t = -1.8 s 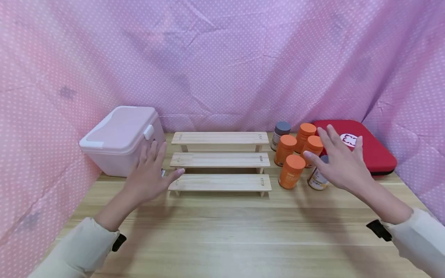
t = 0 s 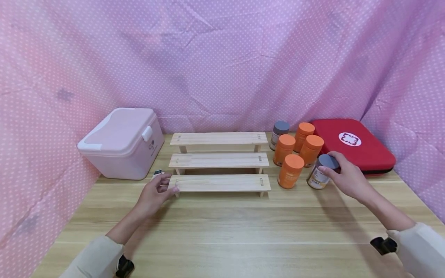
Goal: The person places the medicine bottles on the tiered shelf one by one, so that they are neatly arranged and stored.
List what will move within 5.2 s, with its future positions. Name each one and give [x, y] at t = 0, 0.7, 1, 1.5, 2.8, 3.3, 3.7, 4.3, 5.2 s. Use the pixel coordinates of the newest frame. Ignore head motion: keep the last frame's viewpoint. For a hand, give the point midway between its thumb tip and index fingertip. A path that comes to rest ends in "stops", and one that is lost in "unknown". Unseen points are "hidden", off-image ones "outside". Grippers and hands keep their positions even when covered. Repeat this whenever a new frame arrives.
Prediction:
gray-capped medicine bottle: [322, 171] [323, 172] [331, 158] [316, 119] [202, 123] stops
right hand: [324, 162] [326, 163] [336, 149] [320, 109] [193, 110] [192, 114] [193, 114] [250, 113] [289, 161]

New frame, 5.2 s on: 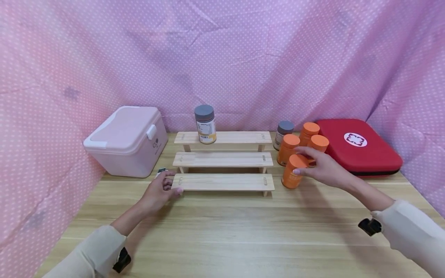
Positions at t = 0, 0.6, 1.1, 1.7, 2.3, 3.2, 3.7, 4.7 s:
orange medicine bottle: [294, 171] [295, 171] [299, 165] [291, 135] [250, 121] [239, 124] stops
right hand: [294, 161] [295, 162] [298, 156] [290, 126] [246, 113] [232, 114] [246, 110] [326, 145]

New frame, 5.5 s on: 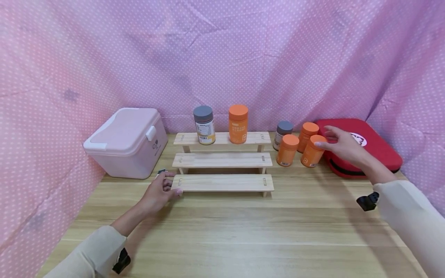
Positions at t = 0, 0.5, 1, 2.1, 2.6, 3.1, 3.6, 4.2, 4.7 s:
orange medicine bottle: [314, 151] [313, 150] [313, 150] [317, 155] [296, 145] [251, 143] [217, 143] [207, 147] [208, 148]
right hand: [320, 136] [315, 139] [315, 141] [320, 147] [301, 136] [253, 134] [211, 134] [198, 140] [199, 139]

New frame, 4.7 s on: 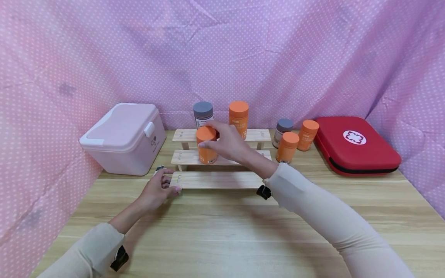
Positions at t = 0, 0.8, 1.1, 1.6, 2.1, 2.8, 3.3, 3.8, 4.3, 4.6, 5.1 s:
orange medicine bottle: [287, 148] [287, 148] [287, 148] [287, 148] [287, 148] [288, 148] [288, 147] [290, 150] [298, 153] [300, 150] [290, 141]
right hand: [198, 136] [205, 137] [227, 142] [282, 141] [300, 135] [289, 138] [289, 138] [290, 140] [299, 144] [301, 140] [291, 131]

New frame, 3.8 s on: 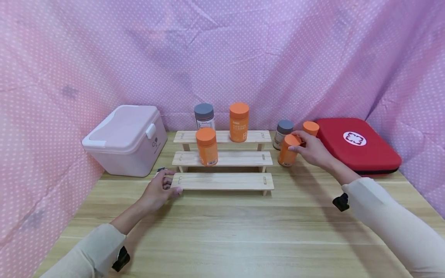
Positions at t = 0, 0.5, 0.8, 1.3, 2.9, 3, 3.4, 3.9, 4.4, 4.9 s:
orange medicine bottle: [289, 151] [297, 154] [299, 150] [289, 141] hidden [241, 146] stops
right hand: [291, 141] [299, 145] [301, 141] [291, 132] unknown

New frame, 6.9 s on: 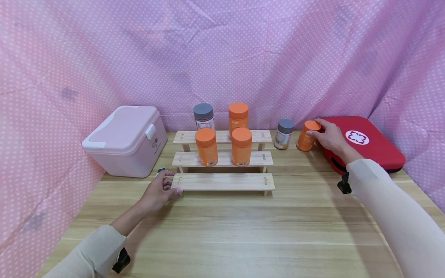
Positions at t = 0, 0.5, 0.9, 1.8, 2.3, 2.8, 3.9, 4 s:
orange medicine bottle: [308, 136] [308, 137] [313, 148] [278, 168] [225, 171] [210, 173] stops
right hand: [309, 126] [310, 126] [318, 140] [284, 160] [223, 164] [204, 166] [208, 168] [213, 168]

